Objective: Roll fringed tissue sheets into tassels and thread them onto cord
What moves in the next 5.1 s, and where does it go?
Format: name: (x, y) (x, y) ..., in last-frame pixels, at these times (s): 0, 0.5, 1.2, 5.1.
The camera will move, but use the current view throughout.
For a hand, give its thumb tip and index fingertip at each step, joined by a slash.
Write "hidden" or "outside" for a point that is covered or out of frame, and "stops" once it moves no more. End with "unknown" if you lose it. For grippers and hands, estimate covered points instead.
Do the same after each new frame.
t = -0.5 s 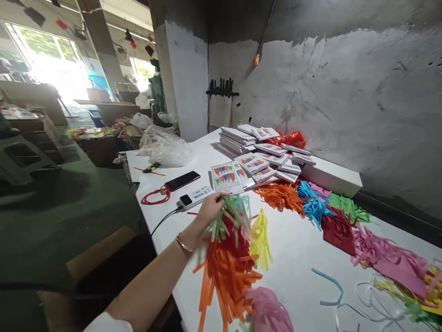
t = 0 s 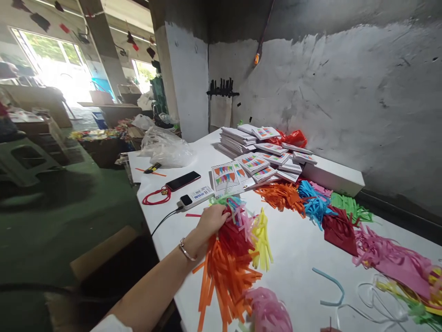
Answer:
red tissue tassel: (233, 237) (246, 284) outside outside
blue tissue tassel: (235, 205) (235, 205) (235, 205) (263, 316)
threading needle with white cord: hidden hidden (305, 295) (295, 312)
left hand: (233, 210)/(229, 213) (265, 261)/(263, 267) (284, 303)/(285, 297) (289, 313)/(277, 301)

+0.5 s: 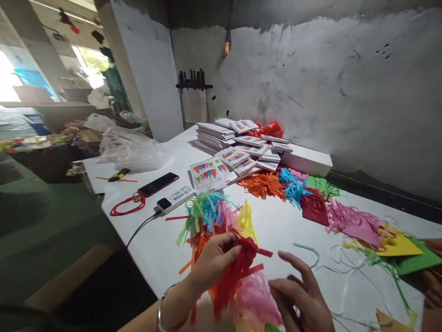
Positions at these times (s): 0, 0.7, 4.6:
red tissue tassel: (233, 271) (246, 311) outside
blue tissue tassel: (211, 208) (211, 208) (248, 294)
threading needle with white cord: hidden (282, 267) (273, 282)
left hand: (246, 245)/(246, 252) (264, 278)/(265, 273) (267, 285)/(258, 278)

